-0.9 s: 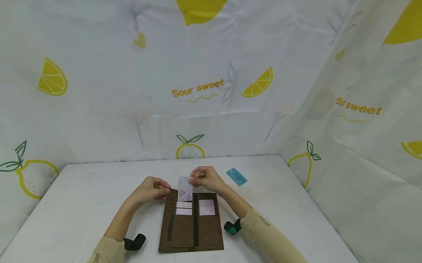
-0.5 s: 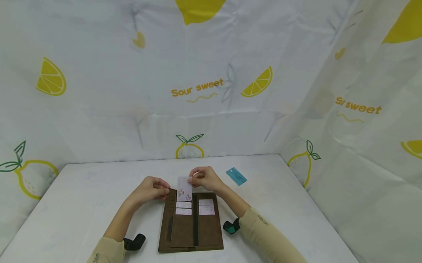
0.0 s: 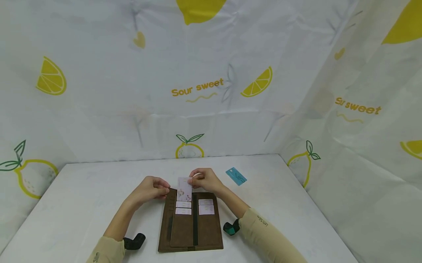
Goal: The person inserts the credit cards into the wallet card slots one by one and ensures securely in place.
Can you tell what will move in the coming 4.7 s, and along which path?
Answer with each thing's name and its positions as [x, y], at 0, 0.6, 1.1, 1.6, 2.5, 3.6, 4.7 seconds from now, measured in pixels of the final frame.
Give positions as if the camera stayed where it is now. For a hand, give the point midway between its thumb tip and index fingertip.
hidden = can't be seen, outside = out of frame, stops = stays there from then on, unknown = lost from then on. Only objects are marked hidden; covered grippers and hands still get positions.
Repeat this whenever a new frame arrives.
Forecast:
pale pink patterned card: [185, 189] [184, 190] [184, 191] [185, 193] [185, 196] [184, 198] [184, 200]
right hand: [194, 181] [193, 182] [194, 184] [194, 185] [194, 191] [193, 196] [195, 200]

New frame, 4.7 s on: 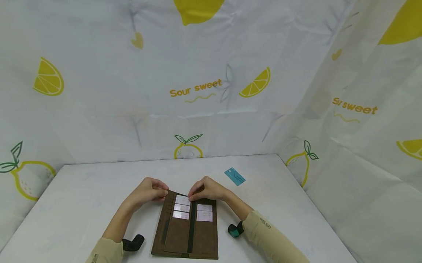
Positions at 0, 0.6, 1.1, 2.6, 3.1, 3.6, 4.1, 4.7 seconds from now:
right hand: [193, 200] [193, 198] [200, 189] [235, 170] [234, 172] [235, 173] [236, 172] [233, 170]

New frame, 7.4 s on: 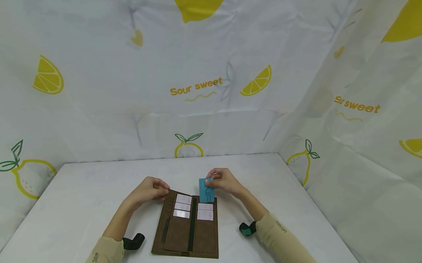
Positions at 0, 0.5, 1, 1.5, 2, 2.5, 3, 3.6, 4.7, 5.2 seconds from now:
teal credit card: [206, 191] [205, 191] [206, 192] [206, 192] [206, 194] [206, 194] [205, 192] [205, 193] [204, 198] [204, 199]
right hand: [211, 183] [210, 184] [211, 185] [211, 186] [212, 189] [212, 188] [211, 187] [211, 189] [212, 197] [212, 199]

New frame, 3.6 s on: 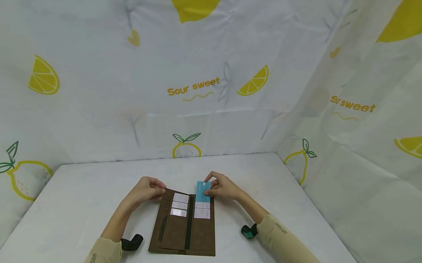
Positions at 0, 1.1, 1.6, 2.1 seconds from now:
right hand: [209, 189] [210, 197] [210, 199] unknown

